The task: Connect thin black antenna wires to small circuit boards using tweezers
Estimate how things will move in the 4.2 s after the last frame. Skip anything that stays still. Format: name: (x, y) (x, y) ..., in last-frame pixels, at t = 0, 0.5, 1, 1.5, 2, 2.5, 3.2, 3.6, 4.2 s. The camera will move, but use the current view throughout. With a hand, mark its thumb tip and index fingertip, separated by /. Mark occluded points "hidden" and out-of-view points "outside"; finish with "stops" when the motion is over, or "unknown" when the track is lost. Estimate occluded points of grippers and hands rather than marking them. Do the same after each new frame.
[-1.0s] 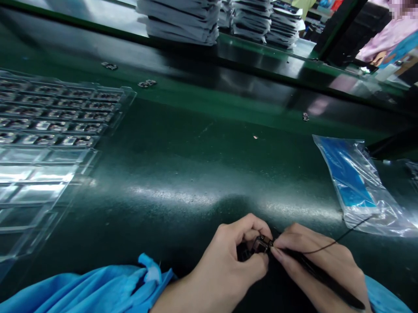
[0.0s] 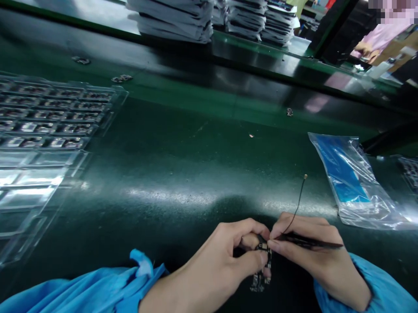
small black circuit board: (261, 263) (259, 270) (250, 259) (246, 249) (250, 264) (250, 263) (248, 253) (250, 256) (249, 257)
thin black antenna wire: (296, 211) (288, 211) (254, 193) (253, 192) (263, 203) (262, 203) (247, 192) stops
black tweezers: (308, 242) (307, 243) (308, 223) (311, 253) (312, 261) (321, 256) (312, 232) (310, 231) (309, 232)
left hand: (272, 255)/(278, 255) (271, 250)/(270, 269) (261, 235)/(259, 250) (257, 224)/(256, 240) (263, 237)/(264, 254) (262, 238)/(265, 255) (257, 224)/(257, 243) (256, 228)/(257, 246) (255, 227)/(257, 246)
right hand: (268, 239)/(271, 251) (267, 242)/(272, 257) (287, 223)/(285, 221) (278, 253)/(273, 245) (281, 261)/(277, 254) (294, 257)/(293, 252) (287, 228)/(285, 222) (290, 234)/(288, 228) (290, 230)/(287, 227)

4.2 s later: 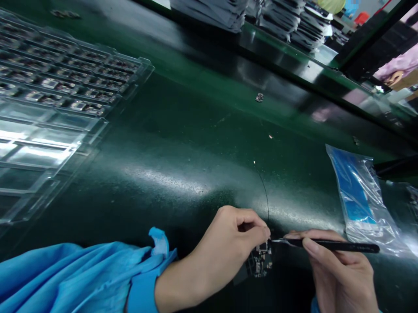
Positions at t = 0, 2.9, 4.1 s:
small black circuit board: (261, 259) (263, 261) (274, 255)
thin black antenna wire: (266, 194) (270, 194) (287, 200)
black tweezers: (327, 245) (335, 268) (308, 247)
left hand: (270, 230)/(271, 250) (272, 234)/(271, 255) (277, 251)/(271, 270)
right hand: (305, 240)/(303, 236) (303, 254)/(293, 273) (280, 252)/(283, 268)

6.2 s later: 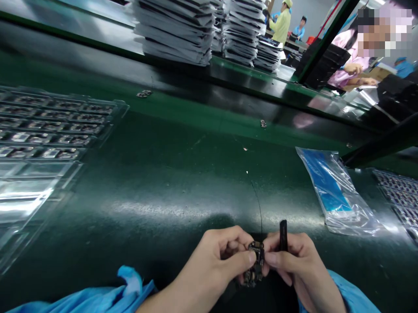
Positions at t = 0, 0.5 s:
left hand: (264, 253)/(264, 264) (259, 258)/(262, 274)
right hand: (263, 253)/(262, 263) (263, 260)/(266, 276)

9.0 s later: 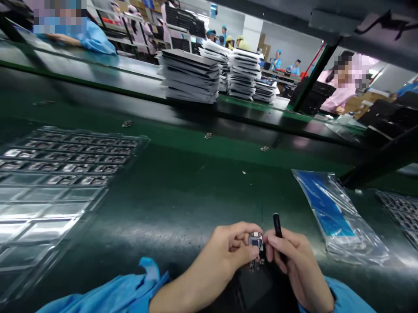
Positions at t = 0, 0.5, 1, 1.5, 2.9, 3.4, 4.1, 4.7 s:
black tweezers: (278, 230) (280, 242) (280, 248) (287, 270) (278, 250) (283, 245) (271, 257) (294, 270)
small black circuit board: (256, 250) (257, 271) (254, 269) (253, 278) (251, 309) (255, 287) (248, 283) (229, 268)
thin black antenna wire: (263, 217) (275, 224) (281, 220) (299, 237) (281, 228) (266, 220) (272, 221) (254, 221)
left hand: (263, 252)/(268, 244) (264, 272)/(263, 262) (258, 278)/(259, 268) (261, 282)/(261, 270) (270, 283)/(265, 304) (262, 258)/(264, 273) (257, 252)/(259, 272) (240, 246)/(242, 265)
right hand: (268, 232)/(264, 249) (261, 249)/(267, 266) (261, 254)/(267, 274) (263, 269)/(264, 283) (257, 268)/(265, 276) (264, 251)/(268, 268) (256, 268)/(267, 292) (275, 264)/(270, 261)

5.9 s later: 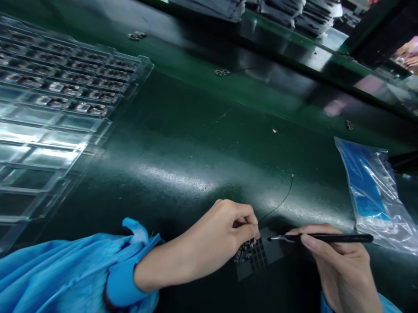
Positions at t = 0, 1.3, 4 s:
black tweezers: (321, 238) (327, 247) hidden
small black circuit board: (246, 250) (255, 258) (253, 258)
thin black antenna wire: (284, 200) (279, 193) (279, 193)
left hand: (261, 228)/(262, 244) (263, 234)/(267, 252) (266, 234)/(268, 248)
right hand: (301, 233)/(299, 232) (300, 248)/(300, 239) unknown

